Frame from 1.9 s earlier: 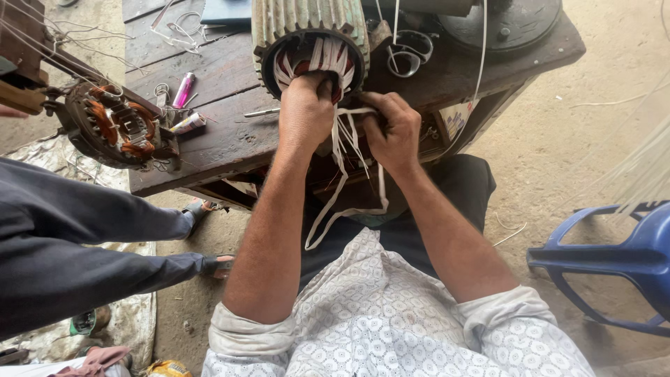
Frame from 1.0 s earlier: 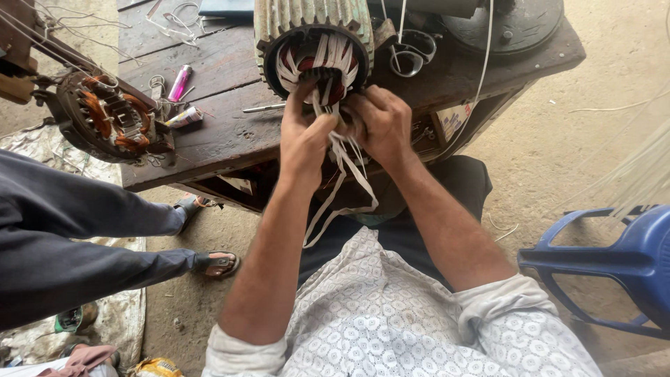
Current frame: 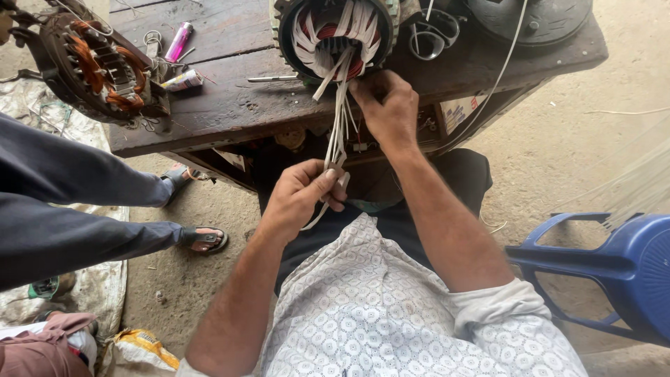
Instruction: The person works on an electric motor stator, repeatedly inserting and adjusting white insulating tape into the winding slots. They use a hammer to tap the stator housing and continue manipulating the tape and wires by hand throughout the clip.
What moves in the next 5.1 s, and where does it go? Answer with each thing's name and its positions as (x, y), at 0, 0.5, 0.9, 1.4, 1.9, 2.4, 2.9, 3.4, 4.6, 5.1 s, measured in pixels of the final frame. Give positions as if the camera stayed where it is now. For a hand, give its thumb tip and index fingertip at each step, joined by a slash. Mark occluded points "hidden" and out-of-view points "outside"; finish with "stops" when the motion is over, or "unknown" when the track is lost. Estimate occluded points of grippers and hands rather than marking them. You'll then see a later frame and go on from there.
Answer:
white insulating tape: (335, 152) (314, 154) (310, 158) (315, 157) (336, 135) (338, 120) (328, 120) (397, 187) (358, 188) (354, 183)
left hand: (333, 169)/(343, 175) (296, 181)/(316, 183) (302, 187)/(313, 190) (306, 179)/(314, 180) (331, 172)/(340, 170) (336, 172)/(335, 158) (325, 159)/(329, 140) (348, 117)/(315, 52) (347, 153)/(348, 147) (340, 155)/(337, 139)
right hand: (350, 85)/(360, 86) (356, 84)/(370, 85) (367, 89)/(378, 73) (374, 75)/(378, 82) (503, 258)/(509, 254) (477, 237)/(494, 226) (346, 133)/(360, 138) (423, 266)/(436, 270) (360, 148)/(348, 136) (361, 122)/(367, 121)

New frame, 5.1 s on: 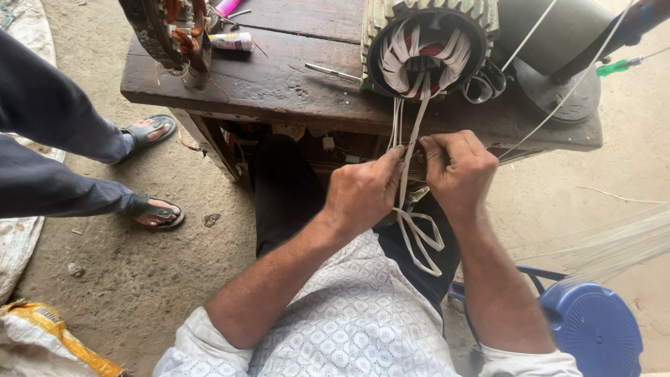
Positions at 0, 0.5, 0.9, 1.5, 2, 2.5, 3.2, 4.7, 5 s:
white insulating tape: (404, 194) (407, 173) (402, 173) (403, 174) (400, 178) (403, 177) (412, 175) (433, 182) (433, 183)
left hand: (402, 164)/(399, 148) (399, 98)/(404, 86) (414, 90)/(409, 88) (418, 91)/(416, 90) (411, 97)/(409, 81) (419, 92)/(416, 95) (432, 87)/(416, 83) (427, 82)/(433, 71) (439, 71)/(439, 73)
right hand: (427, 138)/(432, 139) (400, 178)/(411, 163) (394, 200)/(402, 184) (390, 207)/(396, 195) (391, 212)/(395, 204) (393, 218)/(398, 211) (404, 205)/(408, 200) (451, 124)/(457, 113) (455, 115)/(461, 104)

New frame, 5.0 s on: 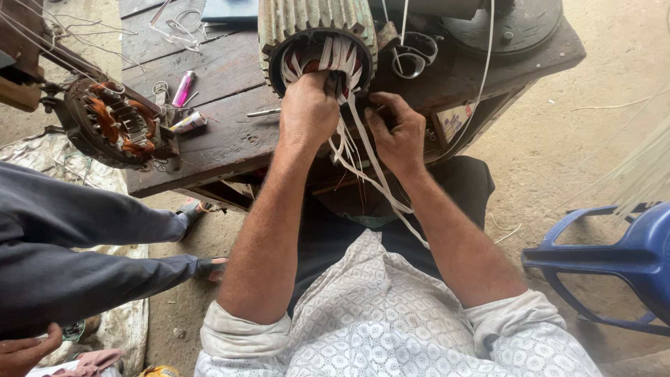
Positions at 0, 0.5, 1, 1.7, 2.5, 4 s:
white insulating tape: (377, 178) (380, 178) (372, 175) (365, 174) (368, 179) (344, 220)
left hand: (328, 81)/(335, 80) (328, 89)/(338, 84) (336, 93)/(338, 89) (336, 95)/(332, 90) (330, 90)/(329, 93) (341, 180)/(360, 191)
right hand: (368, 109)/(370, 96) (370, 110)/(372, 97) (369, 96)/(366, 83) (357, 98)/(362, 85) (356, 101)/(362, 92) (369, 199)/(363, 195)

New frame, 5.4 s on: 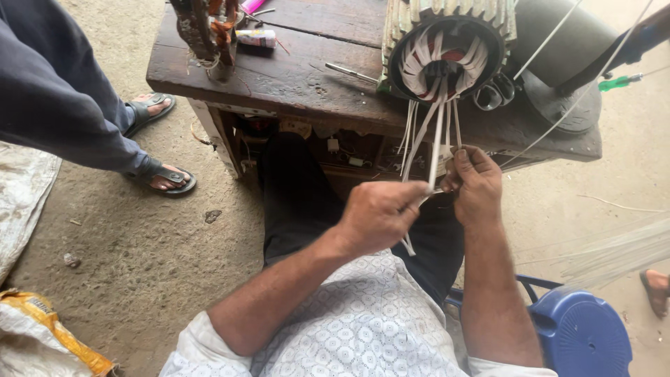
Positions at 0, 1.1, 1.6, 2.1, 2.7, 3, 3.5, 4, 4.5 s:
white insulating tape: (434, 162) (456, 157) (455, 212) (412, 199) (465, 210) (441, 163) (396, 184) (392, 126) (397, 129)
left hand: (419, 196)/(430, 192) (451, 210)/(451, 206) (450, 316)/(455, 284) (415, 278)/(405, 264) (525, 324)/(530, 311) (490, 206)/(475, 176) (357, 311)/(353, 282) (403, 208)/(401, 199) (417, 164)/(418, 164)
right hand: (462, 149)/(455, 151) (496, 274)/(495, 271) (486, 243)/(479, 243) (462, 233)/(455, 233) (525, 287)/(525, 288) (536, 344)/(540, 348) (525, 269)/(525, 269) (506, 217)/(504, 216) (497, 246)/(491, 246)

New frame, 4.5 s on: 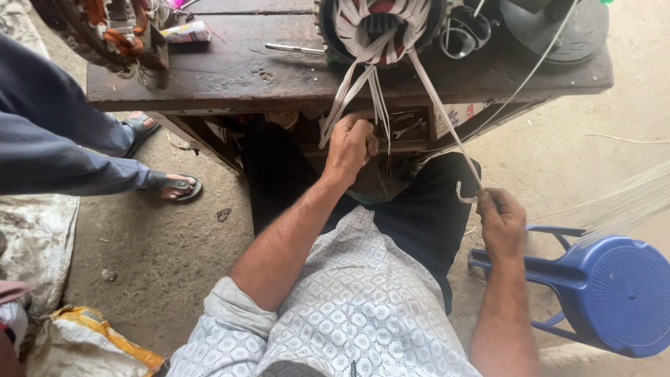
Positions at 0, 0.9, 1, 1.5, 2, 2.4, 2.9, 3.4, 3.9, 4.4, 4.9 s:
white insulating tape: (351, 89) (405, 111) (400, 108) (391, 96) (387, 149) (359, 146) (385, 117) (404, 163) (401, 156) (409, 147) (402, 155)
left hand: (376, 123)/(381, 123) (363, 130)/(356, 124) (352, 100)/(340, 89) (393, 148)/(378, 159) (379, 254)/(370, 250) (360, 199)/(346, 186) (416, 128)/(417, 104) (420, 138)/(425, 127) (431, 106)/(432, 106) (435, 101)/(424, 98) (426, 113)/(412, 108)
right hand: (482, 193)/(477, 194) (459, 203)/(454, 202) (462, 201)/(457, 200) (470, 179)/(462, 178) (392, 94)/(386, 99) (420, 113)/(413, 102) (425, 135)/(420, 126) (429, 137)/(425, 127) (440, 122)/(430, 116) (431, 125)/(423, 117) (483, 305)/(472, 314)

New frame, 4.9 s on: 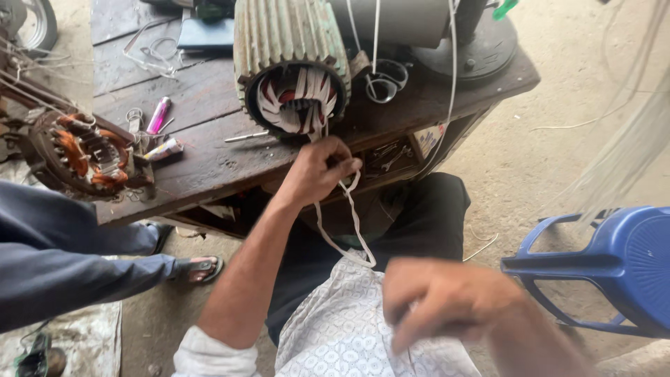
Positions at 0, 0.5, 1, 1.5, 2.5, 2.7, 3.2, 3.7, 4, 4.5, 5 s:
white insulating tape: (351, 204) (334, 188) (326, 199) (328, 201) (337, 187) (335, 205) (337, 175) (360, 203) (335, 196) (323, 161) (304, 140)
left hand: (358, 163)/(348, 161) (301, 223)/(306, 228) (346, 264)/(338, 265) (299, 180)/(295, 171) (346, 226)/(338, 223) (331, 173)/(323, 169) (321, 154)/(331, 155) (328, 181)/(318, 178) (331, 181)/(312, 163) (291, 145)/(292, 142) (270, 137)/(270, 137)
right hand: (413, 346)/(403, 357) (428, 104)/(419, 102) (380, 106)/(378, 93) (377, 207)/(370, 207) (345, 146)/(338, 157) (335, 168)/(330, 174) (334, 194)/(347, 189) (341, 164)/(330, 146) (335, 146)/(336, 137) (334, 145)/(340, 140) (355, 131)/(366, 131)

